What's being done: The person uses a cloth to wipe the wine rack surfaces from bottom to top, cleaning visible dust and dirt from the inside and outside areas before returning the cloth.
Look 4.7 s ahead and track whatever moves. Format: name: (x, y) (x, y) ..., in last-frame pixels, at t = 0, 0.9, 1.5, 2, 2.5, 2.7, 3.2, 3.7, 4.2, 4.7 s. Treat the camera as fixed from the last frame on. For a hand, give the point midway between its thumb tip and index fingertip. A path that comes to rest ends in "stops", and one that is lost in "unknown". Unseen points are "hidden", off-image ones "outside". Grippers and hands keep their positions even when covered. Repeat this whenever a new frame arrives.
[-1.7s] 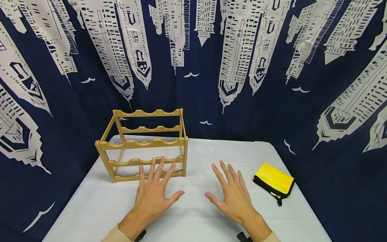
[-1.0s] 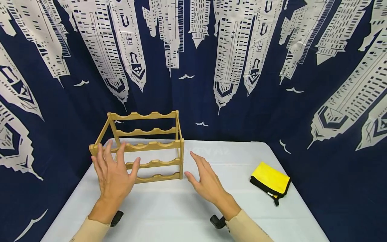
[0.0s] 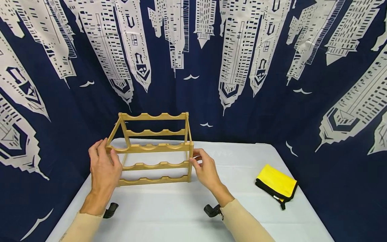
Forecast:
wooden wine rack: (151, 148) (173, 150) (188, 151) (197, 151) stops
yellow cloth with black trim: (276, 184) (276, 184) (276, 184) (276, 184) (276, 184) (276, 184) (276, 184) (268, 179) (267, 180) (260, 177)
left hand: (114, 144) (135, 149) (151, 151) (162, 152) stops
right hand: (194, 155) (217, 159) (232, 163) (241, 161) (245, 161) (252, 160) (268, 169) (268, 178) (268, 178) (265, 175)

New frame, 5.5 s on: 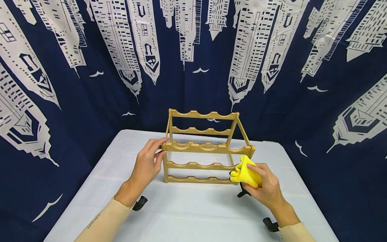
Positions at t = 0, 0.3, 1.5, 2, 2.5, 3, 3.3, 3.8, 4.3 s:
yellow cloth with black trim: (247, 174) (226, 178) (174, 182) (173, 185) (176, 186) (186, 185) (202, 186) (226, 187) (240, 188)
right hand: (251, 173) (227, 175) (176, 179) (174, 182) (177, 181) (188, 182) (203, 181) (223, 181) (237, 183)

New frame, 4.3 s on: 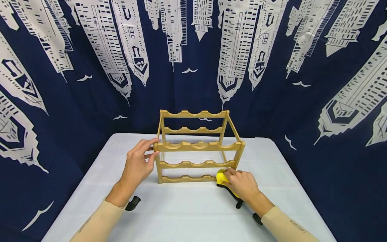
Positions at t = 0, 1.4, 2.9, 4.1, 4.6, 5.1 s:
yellow cloth with black trim: (225, 181) (184, 171) (176, 171) (201, 171) (218, 172) (228, 169)
right hand: (229, 179) (186, 168) (179, 170) (204, 170) (221, 168) (233, 167)

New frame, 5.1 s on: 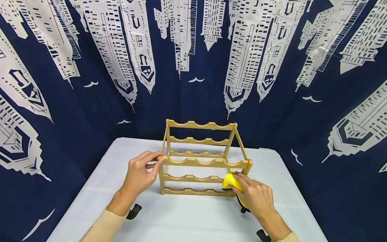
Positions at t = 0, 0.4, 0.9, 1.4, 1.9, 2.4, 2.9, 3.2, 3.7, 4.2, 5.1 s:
yellow cloth with black trim: (233, 184) (226, 184) (192, 171) (168, 165) (174, 165) (181, 166) (205, 168) (211, 167) (234, 169) (242, 170) (172, 180)
right hand: (238, 181) (228, 179) (193, 168) (171, 160) (179, 165) (185, 163) (210, 165) (216, 166) (238, 166) (247, 166) (175, 175)

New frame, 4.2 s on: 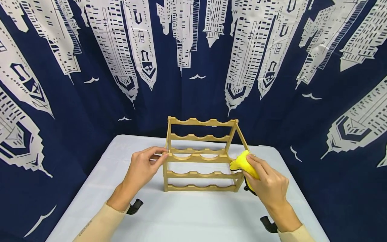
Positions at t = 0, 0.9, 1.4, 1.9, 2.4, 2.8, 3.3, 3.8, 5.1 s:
yellow cloth with black trim: (244, 166) (174, 177) (172, 180) (173, 187) (169, 189) (172, 188) (175, 193) (203, 191) (246, 184)
right hand: (249, 162) (177, 171) (174, 176) (176, 187) (173, 187) (176, 186) (176, 190) (205, 187) (251, 178)

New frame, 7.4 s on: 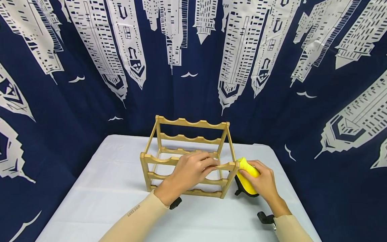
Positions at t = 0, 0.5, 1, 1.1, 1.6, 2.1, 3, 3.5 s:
yellow cloth with black trim: (247, 175) (234, 167) (219, 161) (215, 160) (195, 158) (184, 158) (196, 159) (196, 155)
left hand: (222, 166) (176, 157) (161, 160) stops
right hand: (247, 168) (237, 161) (219, 157) (215, 158) (196, 156) (186, 155) (203, 160) (200, 154)

